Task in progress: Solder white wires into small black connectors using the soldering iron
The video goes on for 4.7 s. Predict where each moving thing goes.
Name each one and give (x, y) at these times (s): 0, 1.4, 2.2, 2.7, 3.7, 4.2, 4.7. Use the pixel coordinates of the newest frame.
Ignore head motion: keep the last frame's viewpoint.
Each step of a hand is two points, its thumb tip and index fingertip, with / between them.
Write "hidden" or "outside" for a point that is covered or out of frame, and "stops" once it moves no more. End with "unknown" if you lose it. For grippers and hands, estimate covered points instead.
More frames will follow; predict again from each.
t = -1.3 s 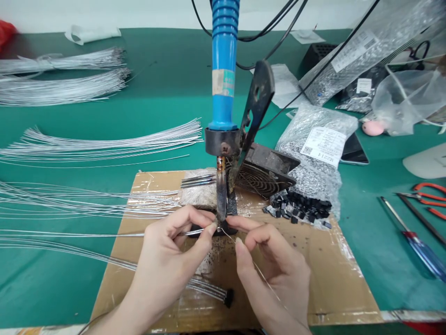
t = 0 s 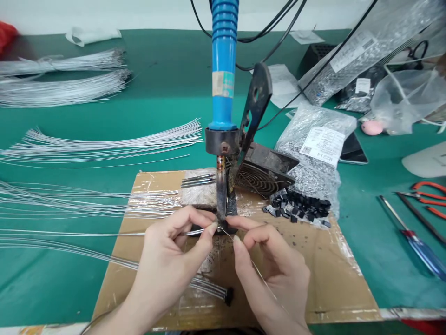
thin solder wire: (256, 270) (253, 274) (252, 278) (251, 279) (249, 277) (249, 277) (254, 273)
right hand: (236, 245)/(241, 255) (236, 247)/(239, 254) (236, 247)/(236, 254) (236, 245)/(234, 254) (236, 243)/(233, 253) (235, 243)/(233, 253) (243, 243)/(242, 252)

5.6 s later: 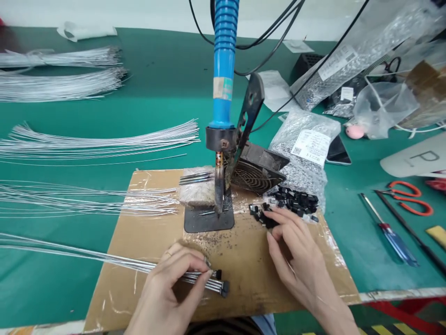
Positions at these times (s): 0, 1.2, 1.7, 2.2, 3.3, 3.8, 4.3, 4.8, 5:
thin solder wire: (293, 270) hidden (313, 273) (317, 273) (309, 258) (233, 281) (238, 283) (268, 259) (286, 248)
pair of white wires: hidden hidden hidden (36, 214) (59, 231) (71, 236) (74, 236) (96, 238) (95, 241)
pile of small black connectors: (284, 206) (281, 216) stops
left hand: (204, 270)/(207, 279) (143, 221)/(150, 215) (145, 223)/(153, 219) (134, 218)/(141, 213) (166, 256)/(161, 271) (175, 259)/(168, 277) (183, 265)/(183, 270) (199, 253)/(194, 268) (197, 253)/(193, 263)

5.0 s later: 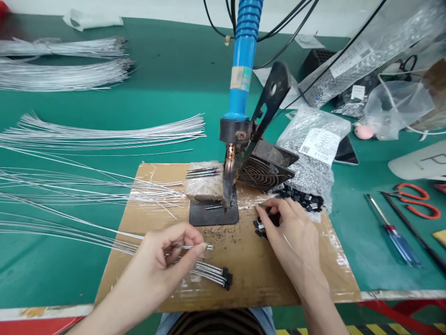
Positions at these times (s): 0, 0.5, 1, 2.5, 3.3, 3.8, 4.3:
thin solder wire: (289, 244) (296, 246) (281, 253) (260, 263) (260, 265) (255, 237) (269, 245)
pair of white wires: (105, 229) (106, 228) (111, 226) (123, 226) (122, 227) (122, 223) (121, 220)
small black connector: hidden (262, 214) hidden (223, 242) (223, 241) (225, 229) (227, 225)
left hand: (202, 244)/(198, 254) (206, 244)/(202, 252) (210, 238)/(204, 248) (220, 237)/(214, 250) (221, 237)/(215, 249) (220, 228)/(213, 235) (222, 222)/(216, 230)
right hand: (261, 207)/(265, 210) (262, 216)/(264, 214) (247, 232)/(245, 232) (227, 238)/(222, 242) (229, 238)/(224, 243) (262, 232)/(256, 246) (278, 247)/(265, 221)

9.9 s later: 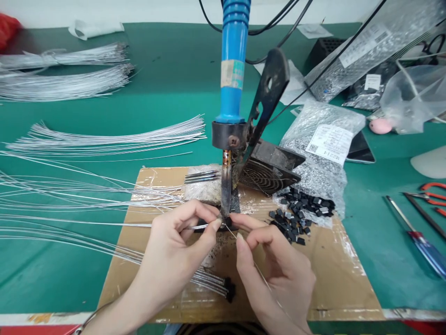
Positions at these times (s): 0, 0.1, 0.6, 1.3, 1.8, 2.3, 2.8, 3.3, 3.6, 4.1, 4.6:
right hand: (240, 244)/(244, 257) (240, 243)/(245, 256) (239, 242)/(243, 254) (240, 241)/(243, 254) (239, 240)/(243, 254) (239, 240)/(243, 253) (238, 240)/(240, 249) (239, 241)/(238, 250) (239, 239)/(239, 249) stops

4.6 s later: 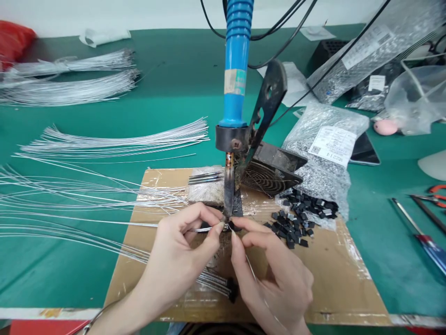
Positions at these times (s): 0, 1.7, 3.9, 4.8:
thin solder wire: (252, 271) (318, 244) (252, 300) (295, 271)
right hand: (241, 239)/(239, 246) (326, 237)/(304, 233) (229, 288)/(234, 305) (266, 239)/(264, 235)

